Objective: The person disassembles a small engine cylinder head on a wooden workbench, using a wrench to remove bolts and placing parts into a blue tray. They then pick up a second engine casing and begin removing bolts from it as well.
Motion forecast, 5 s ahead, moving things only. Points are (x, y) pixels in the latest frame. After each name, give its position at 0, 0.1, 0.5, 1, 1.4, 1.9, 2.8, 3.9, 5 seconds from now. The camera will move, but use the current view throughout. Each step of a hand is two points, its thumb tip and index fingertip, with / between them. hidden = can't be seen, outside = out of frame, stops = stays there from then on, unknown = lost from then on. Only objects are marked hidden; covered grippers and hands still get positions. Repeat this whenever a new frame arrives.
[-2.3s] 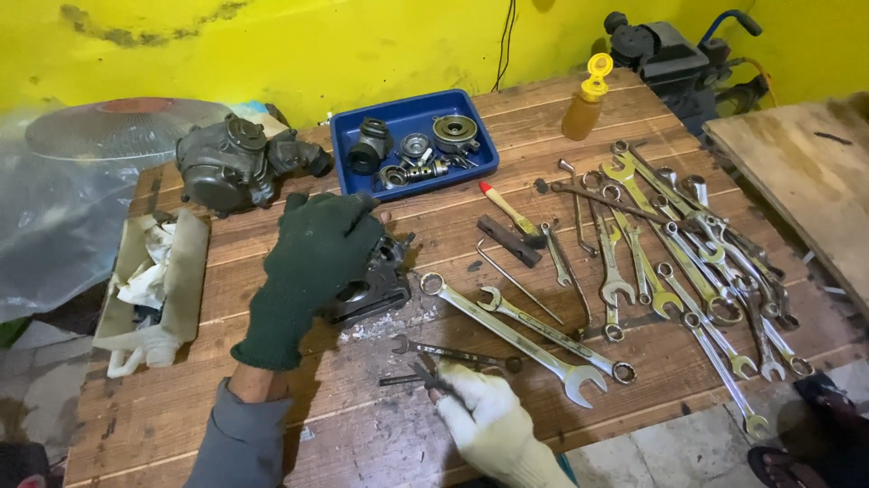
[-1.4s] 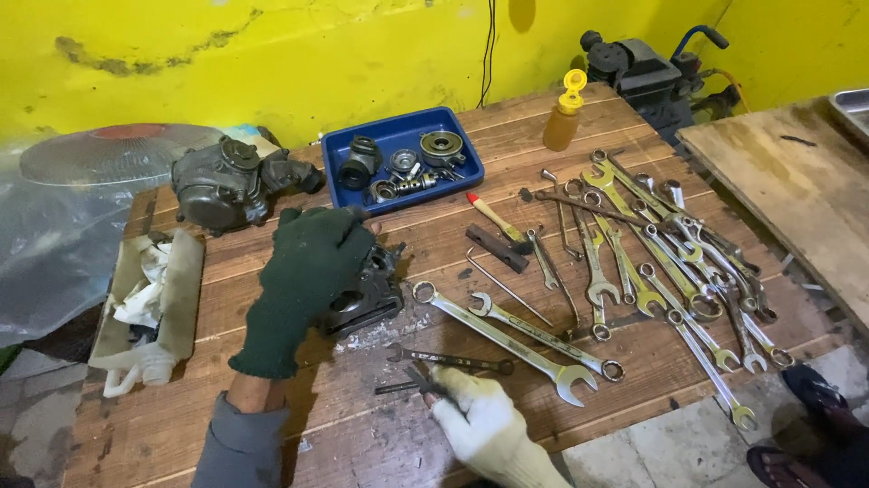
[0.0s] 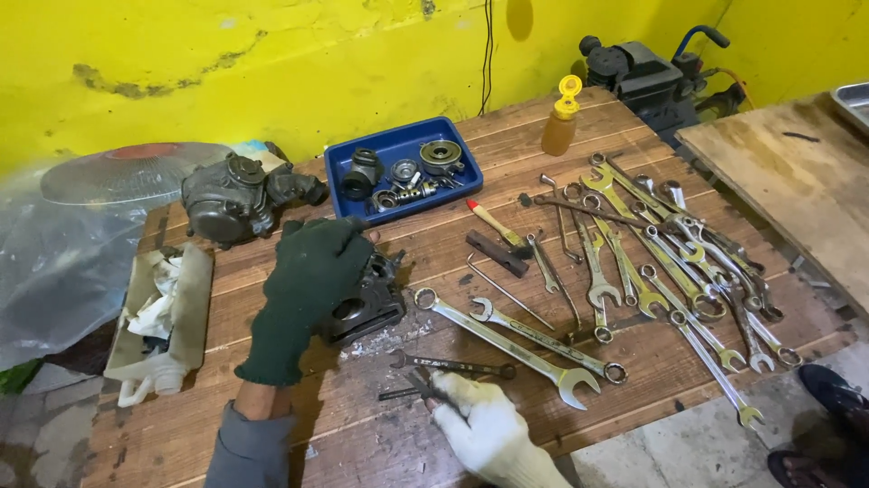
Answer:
small flat scraper blade: (420, 384) (420, 384) (421, 385) (421, 386) (421, 386) (421, 388) (421, 389) hidden (416, 404)
left hand: (369, 234)/(370, 233) (369, 234)/(369, 237) (369, 234)/(369, 234) (370, 235)/(370, 235) (369, 237)/(366, 246) (371, 236)/(369, 249) (372, 235)/(362, 261) (368, 230)/(367, 236) (371, 235)/(355, 263)

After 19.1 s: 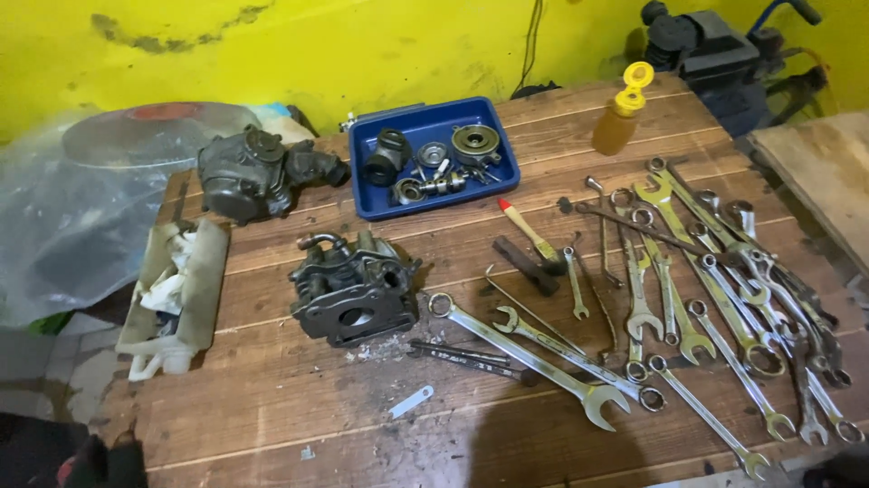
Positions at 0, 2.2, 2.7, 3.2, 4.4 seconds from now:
dark metal cylinder head: (353, 289) (374, 289) (371, 289) (371, 286) (364, 279)

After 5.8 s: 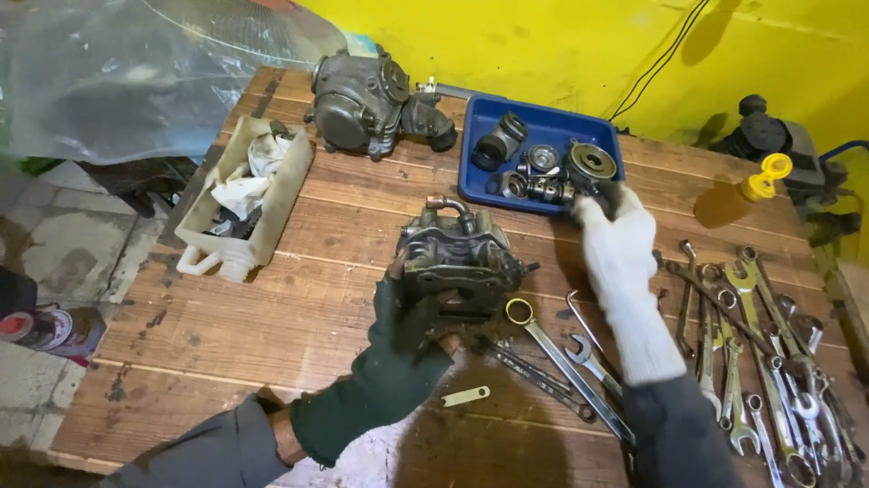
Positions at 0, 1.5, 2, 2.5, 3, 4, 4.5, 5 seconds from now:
dark metal cylinder head: (456, 264) (463, 264) (466, 262) (467, 262) (467, 264) (463, 267) (459, 266) (463, 281)
small metal rocker arm: hidden hidden hidden (457, 302) (457, 308) (603, 239) (578, 186) hidden
left hand: (455, 339)/(450, 294) (462, 335)/(451, 280) (442, 313)/(446, 298) (433, 316)/(445, 304) (429, 323)/(443, 307) (441, 310)/(399, 263) (457, 300)/(400, 233) (452, 323)/(419, 242)
right hand: (581, 201)/(600, 182) (483, 351)/(473, 300) (463, 334)/(457, 315) (457, 334)/(465, 312) (448, 337)/(454, 321) (605, 250)/(602, 233) (573, 211)/(575, 185) (514, 291)/(505, 252)

